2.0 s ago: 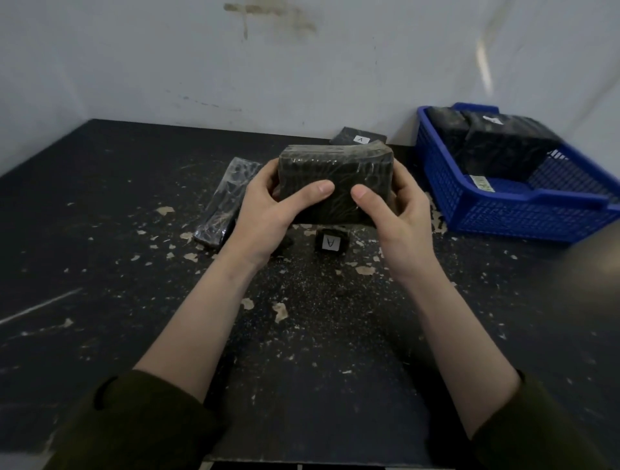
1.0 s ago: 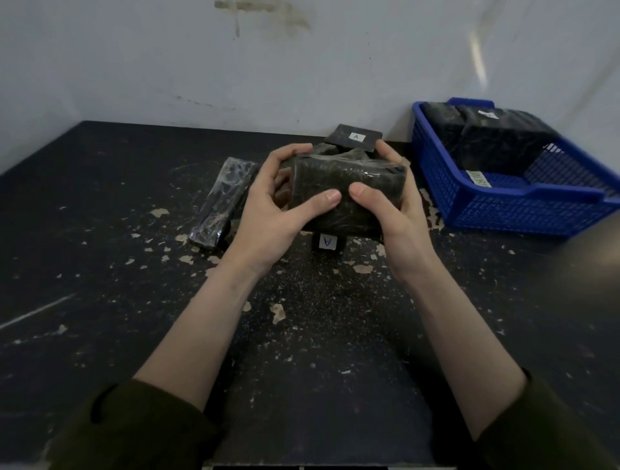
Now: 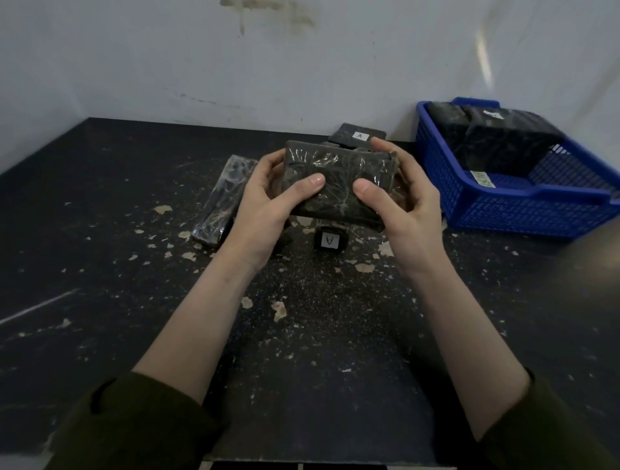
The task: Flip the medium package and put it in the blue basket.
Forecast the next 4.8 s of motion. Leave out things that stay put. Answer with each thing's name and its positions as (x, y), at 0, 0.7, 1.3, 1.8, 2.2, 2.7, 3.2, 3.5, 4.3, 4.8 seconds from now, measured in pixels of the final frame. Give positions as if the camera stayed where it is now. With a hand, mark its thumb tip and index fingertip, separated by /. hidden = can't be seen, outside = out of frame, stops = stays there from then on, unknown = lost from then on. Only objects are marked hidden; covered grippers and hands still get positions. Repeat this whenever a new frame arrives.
medium dark plastic-wrapped box package: (339, 184) (334, 156) (344, 186) (339, 162) (347, 177) (354, 173) (342, 186) (348, 189) (364, 162) (433, 162)
left hand: (323, 181)/(301, 158) (315, 174)/(308, 140) (336, 204)/(313, 159) (311, 158)/(297, 154) (319, 179)/(299, 146) (311, 157)/(313, 155) (332, 187)/(323, 170) (335, 190)/(329, 174) (323, 165)/(308, 144) (426, 185)/(399, 115)
right hand: (357, 181)/(370, 144) (374, 171)/(362, 156) (346, 198)/(356, 165) (373, 164)/(383, 141) (356, 187)/(378, 147) (363, 182)/(393, 162) (345, 194)/(361, 161) (351, 205)/(359, 166) (383, 177)/(364, 167) (513, 161)/(480, 143)

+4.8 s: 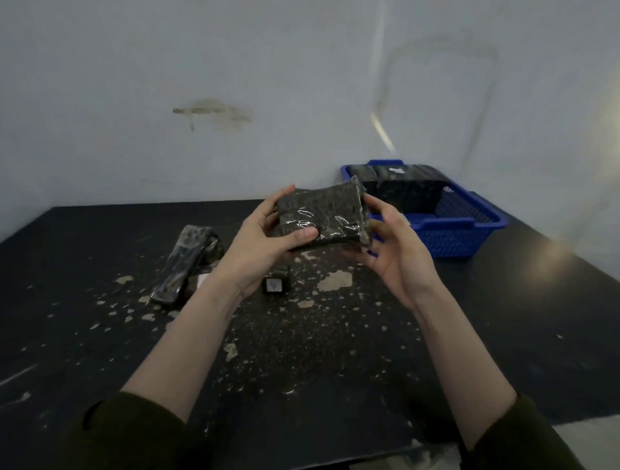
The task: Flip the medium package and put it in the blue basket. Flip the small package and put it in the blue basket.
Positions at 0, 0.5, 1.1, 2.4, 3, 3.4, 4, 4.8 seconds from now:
medium dark plastic-wrapped box package: (323, 215) (405, 177) (386, 203) stops
small dark wrapped package with A label: (276, 281) hidden hidden (271, 280) (270, 250) (261, 249) (260, 261) (257, 254)
left hand: (317, 232)/(299, 186) (390, 189)/(381, 154) (371, 206)/(368, 196) (215, 267)/(215, 247) (271, 267)/(259, 248) (246, 253)/(249, 235) (256, 262)/(251, 248) (248, 254)/(243, 235)
right hand: (377, 208)/(360, 197) (412, 183)/(420, 176) (398, 210)/(400, 207) (265, 296)/(265, 263) (274, 252)/(274, 236) (267, 255)/(276, 255) (268, 263)/(272, 249) (268, 255)/(269, 242)

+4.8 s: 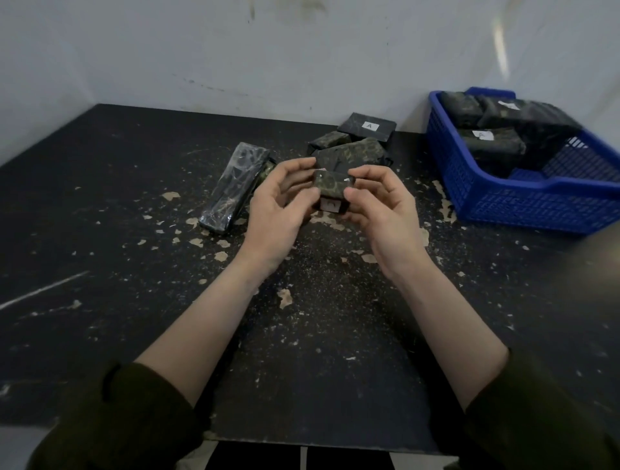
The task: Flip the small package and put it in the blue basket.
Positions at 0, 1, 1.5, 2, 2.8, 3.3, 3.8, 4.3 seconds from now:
left hand: (318, 189)/(314, 163) (320, 199)/(317, 177) (324, 201)/(317, 173) (323, 203)/(320, 181) (324, 201)/(322, 184) (314, 186)/(304, 179) (326, 196)/(316, 181) (323, 196)/(319, 181)
right hand: (344, 194)/(346, 178) (332, 203)/(340, 184) (337, 199)/(342, 181) (332, 207)/(344, 182) (342, 201)/(343, 189) (347, 199)/(344, 177) (338, 197)/(349, 165) (337, 202)/(341, 177)

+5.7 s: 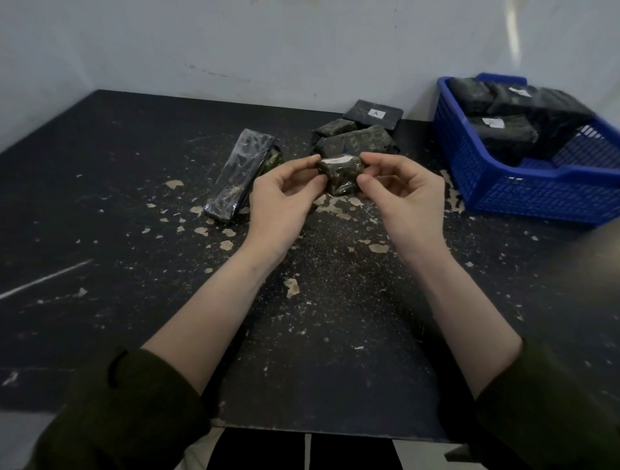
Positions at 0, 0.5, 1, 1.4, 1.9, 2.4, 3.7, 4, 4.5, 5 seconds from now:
small dark wrapped package with A label: (340, 174) (342, 182) (345, 175) (340, 186) (349, 179) (341, 185) (365, 177) (491, 136) (568, 125) (532, 148)
left hand: (322, 181)/(319, 157) (339, 192)/(330, 168) (332, 183)/(331, 166) (331, 185)/(329, 169) (337, 191)/(336, 172) (333, 185)/(333, 183) (358, 177)/(349, 164) (473, 136)/(455, 126) (521, 144)/(497, 133) (521, 149)/(497, 152)
right hand: (361, 180)/(361, 156) (347, 189)/(354, 165) (358, 180)/(360, 155) (351, 185)/(353, 171) (366, 168)/(359, 162) (346, 188)/(349, 170) (365, 177)/(378, 154) (466, 169)/(499, 116) (560, 145)/(578, 136) (526, 163)/(537, 157)

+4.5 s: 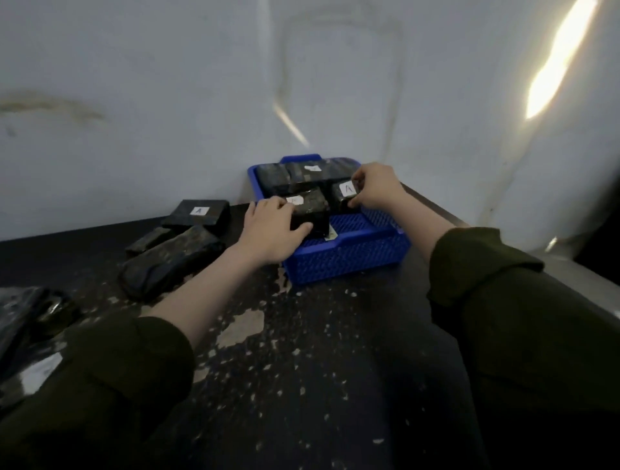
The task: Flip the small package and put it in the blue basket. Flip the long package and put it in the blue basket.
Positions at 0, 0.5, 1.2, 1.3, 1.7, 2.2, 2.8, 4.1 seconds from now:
small dark wrapped package with A label: (344, 192) (335, 210) (331, 216) (330, 217) (328, 222) stops
long dark wrapped package with A label: (171, 264) (171, 264) (171, 264) (171, 264) (170, 263) (124, 237) (124, 308) (115, 323)
left hand: (310, 220)/(296, 211) (313, 223)/(305, 225) (231, 214)/(211, 196) (183, 221)/(166, 205) (55, 289)/(35, 263) (51, 285)/(38, 259) (102, 341)/(96, 322) (107, 344)/(81, 313)
right hand: (348, 207)/(358, 197) (337, 222)/(344, 215) (263, 188)/(253, 170) (230, 207)/(219, 188) (172, 279)/(136, 251) (148, 259)/(151, 220) (152, 308)/(190, 262) (128, 335)/(158, 283)

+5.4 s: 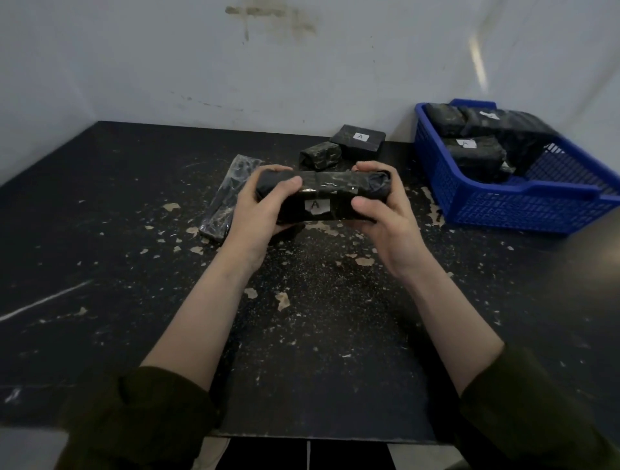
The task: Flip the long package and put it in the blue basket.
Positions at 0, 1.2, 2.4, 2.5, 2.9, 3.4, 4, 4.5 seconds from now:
long dark wrapped package with A label: (324, 196) (333, 192) (328, 189) (323, 192) (332, 203) (341, 190) (319, 193) (324, 183)
left hand: (302, 180)/(296, 173) (298, 175)/(293, 161) (300, 176)/(288, 166) (300, 181)/(286, 171) (322, 189)/(301, 177) (320, 180)/(294, 166) (326, 194)/(311, 169) (335, 205)/(321, 167)
right hand: (350, 204)/(356, 169) (345, 215)/(372, 161) (346, 207)/(366, 164) (347, 199)/(360, 173) (346, 197)/(367, 190) (357, 183)/(389, 168) (344, 202)/(357, 159) (345, 202)/(346, 179)

